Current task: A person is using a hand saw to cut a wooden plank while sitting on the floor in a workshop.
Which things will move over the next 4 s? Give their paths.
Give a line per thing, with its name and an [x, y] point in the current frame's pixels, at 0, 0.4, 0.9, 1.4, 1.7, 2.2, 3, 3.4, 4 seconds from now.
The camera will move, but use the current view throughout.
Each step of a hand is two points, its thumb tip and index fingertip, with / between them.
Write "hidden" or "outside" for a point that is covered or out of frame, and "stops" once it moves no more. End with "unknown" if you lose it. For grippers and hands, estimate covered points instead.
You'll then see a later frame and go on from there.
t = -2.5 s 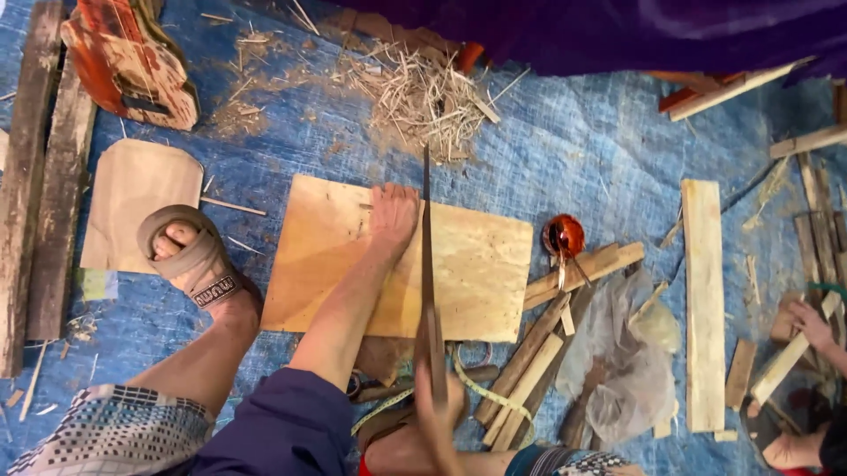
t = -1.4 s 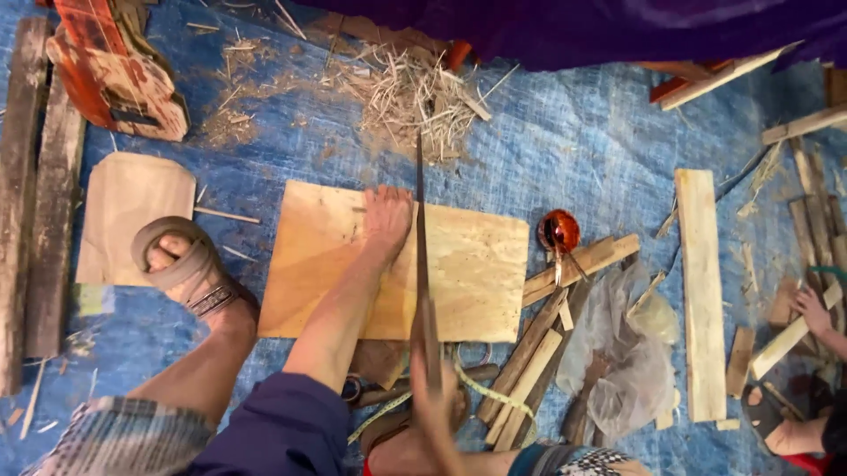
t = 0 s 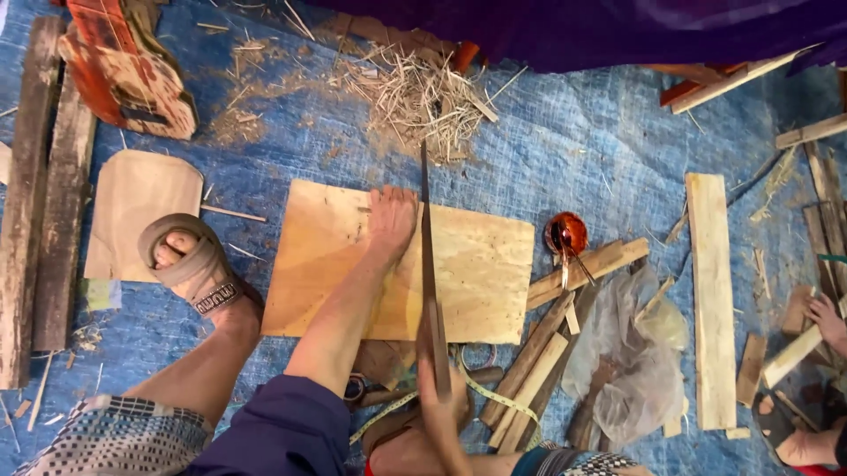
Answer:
hand saw with wooden handle: [430, 291] [431, 297] [428, 280] [426, 235] [425, 295] [425, 275] [427, 298] [426, 303] [423, 293]
right hand: [424, 355]/[420, 366] [423, 371]/[420, 386] [421, 346]/[419, 355] [420, 314]/[418, 310] [417, 375]/[416, 390] [418, 342]/[421, 346] [417, 374]/[415, 385] [418, 387]/[415, 398] [412, 379]/[408, 387]

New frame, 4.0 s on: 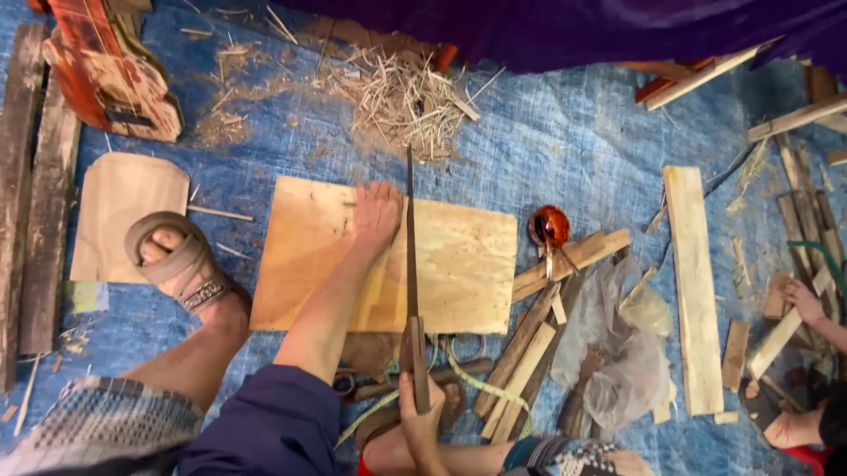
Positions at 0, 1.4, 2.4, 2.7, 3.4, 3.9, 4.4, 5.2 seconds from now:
hand saw with wooden handle: [413, 294] [431, 308] [427, 306] [425, 301] [412, 295] [418, 268] [415, 255] [413, 282]
rectangular plywood board: [385, 258] [411, 276] [405, 269] [400, 262] [387, 261] stops
left hand: [396, 195]/[391, 196] [376, 372]/[382, 348] [288, 260]/[267, 242] [377, 253]/[369, 236] [394, 186]/[382, 196] [393, 185]/[382, 198] [399, 188]/[389, 197] [399, 187]/[389, 196]
right hand: [404, 378]/[400, 387] [423, 378]/[419, 398] [412, 387]/[413, 398] [411, 382]/[412, 393] [406, 378]/[408, 382] [412, 348]/[408, 357] [413, 334]/[411, 347] [409, 355]/[409, 365]

